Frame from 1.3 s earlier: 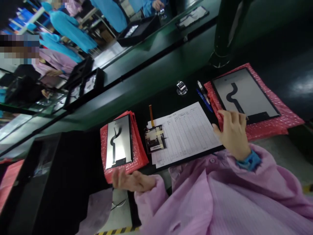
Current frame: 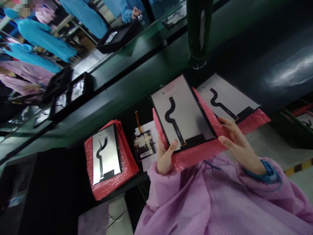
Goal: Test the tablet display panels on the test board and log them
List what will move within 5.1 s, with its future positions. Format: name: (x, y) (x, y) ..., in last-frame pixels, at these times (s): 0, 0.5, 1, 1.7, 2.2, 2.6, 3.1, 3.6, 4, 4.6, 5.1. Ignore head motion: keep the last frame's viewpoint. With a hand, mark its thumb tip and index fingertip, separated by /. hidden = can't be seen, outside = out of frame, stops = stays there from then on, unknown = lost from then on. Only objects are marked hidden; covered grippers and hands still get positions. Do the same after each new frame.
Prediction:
tablet display panel with black flex cable: (183, 114) (172, 128) stops
red bubble wrap sleeve: (188, 129) (174, 136) (172, 132) stops
blue marker pen: (186, 102) (186, 102) (180, 107) (181, 148) (202, 129) (187, 140) (184, 143) (227, 126) (270, 110) (270, 109) (203, 137)
blue pen cap: hidden hidden hidden (180, 163) (162, 173) (160, 145) (161, 144) (161, 145) (161, 146) (159, 147) (186, 155)
left hand: (177, 139)/(166, 127) (168, 146)/(157, 138) (167, 156)/(167, 150) (179, 167)/(185, 174) (159, 170)/(165, 181) (160, 145)/(163, 138) (160, 145)/(164, 139) (161, 146)/(164, 141) (162, 146)/(166, 144) (161, 147)/(163, 145) (185, 158)/(191, 150)
right hand: (216, 136)/(218, 118) (195, 130)/(194, 126) (185, 121)/(188, 122) (177, 151)/(179, 158) (205, 127)/(201, 133) (174, 139)/(181, 142) (173, 141)/(181, 147) unknown

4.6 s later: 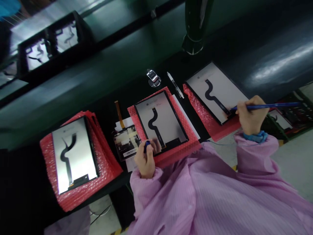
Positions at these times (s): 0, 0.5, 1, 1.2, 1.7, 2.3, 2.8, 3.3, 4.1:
blue marker pen: (264, 106) (199, 136) (188, 139) (181, 138) (177, 97) (175, 105) stops
blue pen cap: (147, 144) (178, 154) (176, 156) hidden hidden hidden hidden hidden hidden
orange test board ribbon cable: (119, 114) (119, 114) (119, 114) (119, 114) (119, 114) (104, 109) (109, 113) (138, 119) (142, 124)
left hand: (149, 145)/(151, 141) (178, 158)/(183, 148) (176, 160)/(178, 146) (175, 159)/(170, 141) (124, 122)/(117, 116) (112, 112)/(102, 107) (107, 114)/(116, 111) (132, 121)/(137, 125) (138, 128)/(140, 131)
right hand: (239, 103)/(245, 109) (183, 138)/(188, 146) (172, 140)/(172, 147) (164, 145)/(154, 149) (177, 102)/(177, 95) (153, 129)/(149, 110) (151, 128)/(143, 114) unknown

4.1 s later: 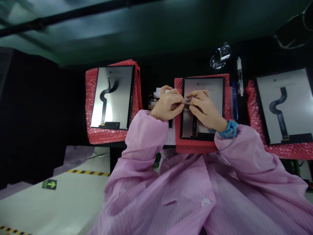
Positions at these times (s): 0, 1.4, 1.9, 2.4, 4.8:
tablet display panel with black flex cable: (203, 108) (203, 108) (203, 108) (203, 109) (185, 93)
orange test board ribbon cable: (185, 102) (186, 103) (185, 102) (171, 99) hidden
left hand: (182, 104)/(181, 109) (188, 104)/(183, 107) (187, 105)/(182, 107) (169, 122)/(168, 114) unknown
right hand: (189, 105)/(190, 111) (189, 107)/(188, 111) (187, 108)/(185, 110) (204, 96)/(201, 91) (190, 132)/(204, 99)

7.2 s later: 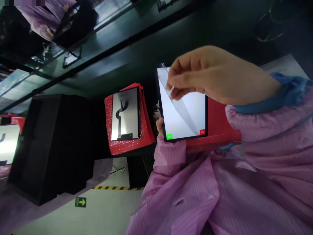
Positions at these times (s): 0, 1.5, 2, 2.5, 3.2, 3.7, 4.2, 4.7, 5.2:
tablet display panel with black flex cable: hidden hidden (183, 100) (198, 104) (198, 105) (224, 99) (205, 104) stops
orange test board ribbon cable: hidden hidden (164, 95) (164, 95) (164, 95) (164, 95) (164, 95) (175, 105) (178, 108)

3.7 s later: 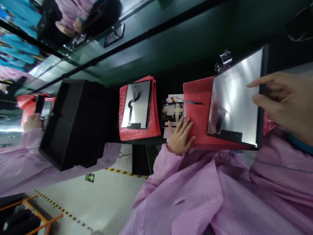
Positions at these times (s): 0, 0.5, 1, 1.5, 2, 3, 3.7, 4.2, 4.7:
tablet display panel with black flex cable: (237, 101) (216, 104) (213, 105) (213, 105) (213, 105) (213, 105) (214, 104) (215, 104) (136, 103)
red bubble wrap sleeve: (205, 115) (205, 115) (205, 115) (205, 115) (205, 115) (205, 115) (216, 110) (213, 105) (137, 109)
orange test board ribbon cable: (176, 99) (176, 99) (184, 101) (187, 106) (187, 107) (174, 88) stops
left hand: (194, 137)/(193, 123) (192, 131)/(189, 115) (185, 96)/(185, 91) (186, 104)/(183, 111) (185, 108)/(186, 112) (163, 95)/(162, 89) (203, 133)/(192, 113) (197, 120)/(193, 116) (126, 114)/(126, 118)
right hand: (250, 97)/(245, 89) (231, 100)/(228, 94) (192, 99)/(193, 105) (191, 106)/(191, 109) (190, 108)/(190, 110) (206, 85)/(202, 94) (237, 66)/(231, 65) (250, 52)/(253, 47) (212, 72)/(211, 67)

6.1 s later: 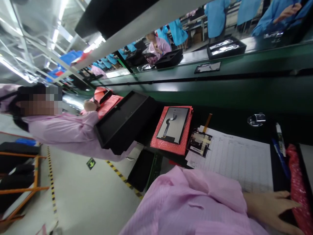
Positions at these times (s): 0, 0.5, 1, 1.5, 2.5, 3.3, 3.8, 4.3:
tablet display panel with black flex cable: (308, 173) (290, 164) (274, 157) (244, 152) (235, 149) stops
red bubble wrap sleeve: (299, 186) (299, 186) (268, 166) (242, 157) (236, 149) stops

